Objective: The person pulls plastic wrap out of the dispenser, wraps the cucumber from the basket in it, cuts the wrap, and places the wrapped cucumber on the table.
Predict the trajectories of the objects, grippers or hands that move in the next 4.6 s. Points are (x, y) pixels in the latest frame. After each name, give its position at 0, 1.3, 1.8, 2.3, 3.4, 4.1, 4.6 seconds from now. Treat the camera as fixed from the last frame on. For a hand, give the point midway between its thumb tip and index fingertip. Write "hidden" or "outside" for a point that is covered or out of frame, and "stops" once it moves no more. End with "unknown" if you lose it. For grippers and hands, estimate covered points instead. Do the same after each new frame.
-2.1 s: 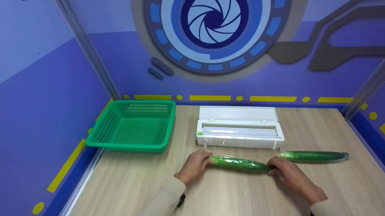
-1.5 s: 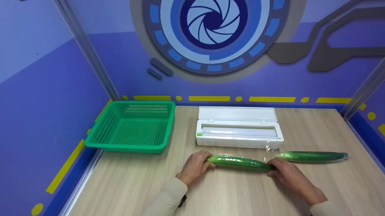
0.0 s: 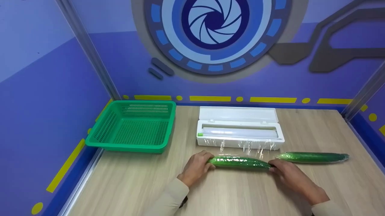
clear plastic wrap sheet: (241, 150) (241, 151) (241, 152) (240, 151) (238, 150) (231, 151) (231, 151)
left hand: (217, 164) (217, 165) (206, 149) (203, 133) (206, 133) stops
right hand: (270, 168) (268, 172) (268, 172) (268, 171) (267, 171) (259, 155) (233, 141)

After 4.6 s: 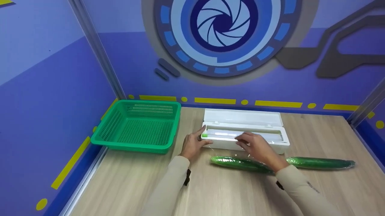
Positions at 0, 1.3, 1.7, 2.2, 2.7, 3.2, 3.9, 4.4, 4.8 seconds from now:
small green slide cutter: (205, 136) (205, 136) (208, 135) (217, 136) (218, 136) (236, 137) (244, 138) (269, 140) (273, 141)
right hand: (238, 144) (209, 138) (212, 138) (220, 138) (221, 139) (237, 140) (247, 141) (271, 143) (277, 143)

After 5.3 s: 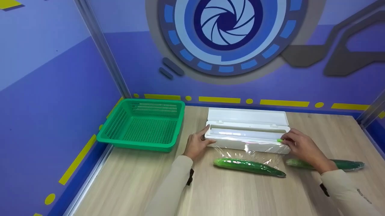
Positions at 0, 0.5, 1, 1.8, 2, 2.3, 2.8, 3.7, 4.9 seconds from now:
clear plastic wrap sheet: (249, 153) (249, 153) (249, 153) (249, 153) (249, 153) (249, 153) (251, 153) (257, 151) (263, 156)
small green slide cutter: (280, 140) (285, 141) (286, 141) (290, 141) stops
left hand: (214, 134) (214, 134) (214, 135) (214, 134) (214, 135) (214, 135) (215, 137) (217, 144) (218, 153)
right hand: (283, 144) (288, 144) (290, 143) (293, 143) (291, 143) (285, 147) (287, 148) (284, 148) (289, 157)

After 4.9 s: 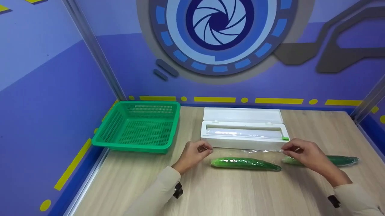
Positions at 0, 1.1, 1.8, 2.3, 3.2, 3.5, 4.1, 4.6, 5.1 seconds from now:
clear plastic wrap sheet: (247, 155) (247, 164) (246, 167) (244, 165) (244, 164) (244, 165) (244, 164) (245, 169) (243, 168)
left hand: (214, 152) (213, 169) (213, 175) (216, 170) (217, 164) (218, 164) (219, 162) (219, 164) (220, 167)
right hand: (284, 154) (285, 169) (280, 175) (278, 172) (274, 170) (272, 173) stops

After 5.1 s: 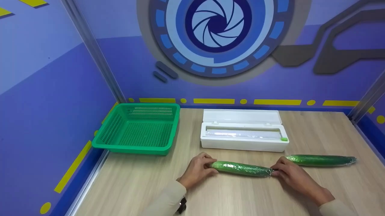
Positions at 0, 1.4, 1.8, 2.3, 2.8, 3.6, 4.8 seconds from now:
green cucumber: (242, 169) (241, 168) (242, 170) (241, 170) (244, 169) (262, 172) (282, 173)
clear plastic wrap sheet: (242, 169) (241, 168) (242, 170) (241, 169) (244, 169) (262, 172) (282, 173)
left hand: (220, 168) (216, 166) (215, 167) (216, 167) (218, 168) (235, 173) (254, 176)
right hand: (272, 174) (273, 172) (274, 172) (271, 174) (273, 177) (293, 179) (313, 179)

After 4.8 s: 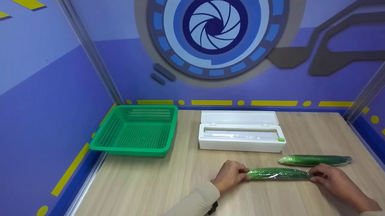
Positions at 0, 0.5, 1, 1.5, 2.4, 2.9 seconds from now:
green cucumber: (279, 173) (283, 174) (290, 174) (296, 174) (305, 174) (309, 174)
clear plastic wrap sheet: (279, 173) (283, 174) (290, 174) (296, 174) (305, 174) (309, 174)
left hand: (252, 176) (256, 176) (262, 177) (268, 177) (277, 177) (280, 176)
right hand: (310, 179) (315, 179) (322, 179) (329, 177) (339, 176) (343, 177)

